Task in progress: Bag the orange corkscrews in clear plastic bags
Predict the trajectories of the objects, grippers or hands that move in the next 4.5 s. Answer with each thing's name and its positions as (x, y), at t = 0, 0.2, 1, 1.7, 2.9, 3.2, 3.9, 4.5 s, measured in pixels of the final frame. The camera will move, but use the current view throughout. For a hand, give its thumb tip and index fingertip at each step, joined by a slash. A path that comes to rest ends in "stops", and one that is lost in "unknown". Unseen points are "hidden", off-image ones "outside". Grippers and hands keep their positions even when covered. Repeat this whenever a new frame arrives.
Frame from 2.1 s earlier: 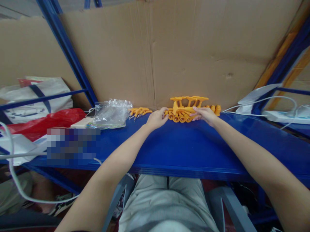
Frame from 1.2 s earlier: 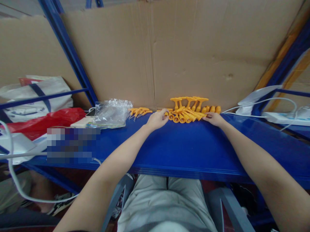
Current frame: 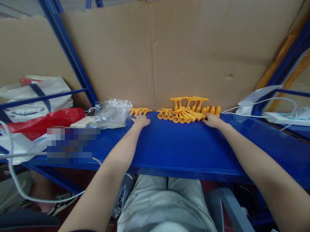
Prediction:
orange corkscrew T-handle: (146, 111) (148, 112) (153, 119) (150, 121) (148, 125) (147, 125) (149, 128) (151, 131)
left hand: (149, 119)/(147, 115) (149, 119)/(149, 117) (165, 125)/(165, 128) (165, 126)/(163, 127) (168, 127)/(166, 128) (169, 127)/(166, 129) (166, 122)/(166, 124) (153, 128)/(155, 127)
right hand: (202, 119)/(204, 117) (202, 119)/(203, 117) (202, 119)/(203, 117) (212, 116)/(208, 112) (213, 114)/(212, 110) stops

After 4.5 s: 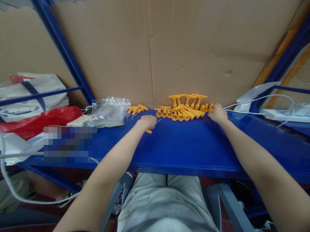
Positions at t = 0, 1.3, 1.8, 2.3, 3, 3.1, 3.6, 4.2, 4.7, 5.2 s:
orange corkscrew T-handle: (150, 130) (161, 118) (161, 119) (162, 118) (164, 116) (164, 116) (164, 116) (167, 115) stops
orange corkscrew sleeve: (211, 108) (210, 112) (210, 112) (200, 113) (184, 114) (183, 114) (184, 114) (181, 114) stops
left hand: (152, 126)/(154, 125) (160, 115)/(161, 113) (161, 118)/(161, 118) (161, 120)/(161, 118) (163, 117)/(164, 115) (163, 117)/(164, 115) (162, 117)/(163, 116) (166, 116)/(168, 115) stops
right hand: (210, 112)/(209, 107) (207, 116)/(209, 115) (206, 116)/(210, 115) unknown

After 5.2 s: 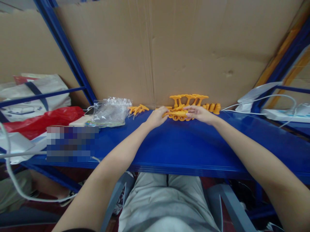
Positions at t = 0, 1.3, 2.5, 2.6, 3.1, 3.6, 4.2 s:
right hand: (184, 115)/(181, 110) (185, 105)/(185, 116) (181, 117)/(181, 112) (181, 116)/(182, 114) (182, 108)/(182, 114) (182, 114)/(182, 112) (183, 111)/(183, 110)

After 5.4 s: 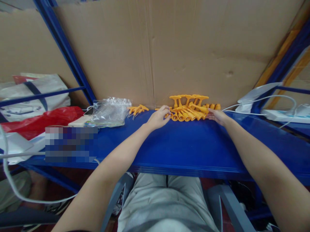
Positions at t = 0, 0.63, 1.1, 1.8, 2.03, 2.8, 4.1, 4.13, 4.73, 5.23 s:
orange corkscrew T-handle: (141, 108) (141, 108) (141, 109) (157, 117) (149, 119) (153, 119) (153, 119) (153, 119) (159, 121) (161, 122)
orange corkscrew sleeve: (217, 107) (217, 107) (217, 107) (217, 107) (217, 107) hidden (217, 115) (217, 115) (215, 114) (214, 114)
left hand: (169, 116)/(170, 116) (156, 115)/(157, 114) (144, 119)/(143, 114) (160, 122)/(158, 124) (165, 125)/(162, 126) (169, 126)/(166, 126) (168, 124)/(166, 124) (168, 124)/(166, 124) (153, 120)/(156, 119) (156, 124)/(158, 123)
right hand: (206, 109)/(204, 111) (205, 113)/(202, 113) (210, 116)/(210, 117) (209, 118)/(209, 117) (213, 115)/(212, 114) unknown

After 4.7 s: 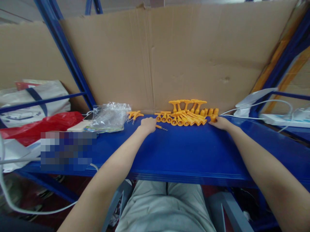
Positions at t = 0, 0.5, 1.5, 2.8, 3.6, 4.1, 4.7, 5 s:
orange corkscrew T-handle: (158, 126) (160, 127) (163, 119) (166, 120) stops
orange corkscrew sleeve: (214, 119) (213, 119) (209, 112) (181, 118) stops
left hand: (153, 125)/(155, 123) (155, 129)/(158, 128) (163, 122)/(163, 117) (166, 123)/(166, 118) (167, 121)/(167, 118) stops
right hand: (209, 122)/(211, 123) (207, 122)/(210, 122) (208, 115)/(207, 110) (183, 122)/(180, 115) (182, 117)/(182, 116) (182, 115)/(184, 119) (181, 120)/(182, 117) (182, 114)/(184, 121)

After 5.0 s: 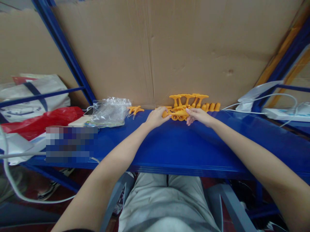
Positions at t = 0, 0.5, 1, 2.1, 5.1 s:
orange corkscrew T-handle: (168, 113) (168, 113) (168, 113) (168, 114) (192, 109)
orange corkscrew sleeve: (181, 113) (181, 113) (181, 113) (182, 114) (202, 115)
right hand: (183, 108)/(185, 116) (183, 109)/(186, 115) (183, 110)/(185, 113) (183, 107)/(187, 117) (206, 111)/(205, 115)

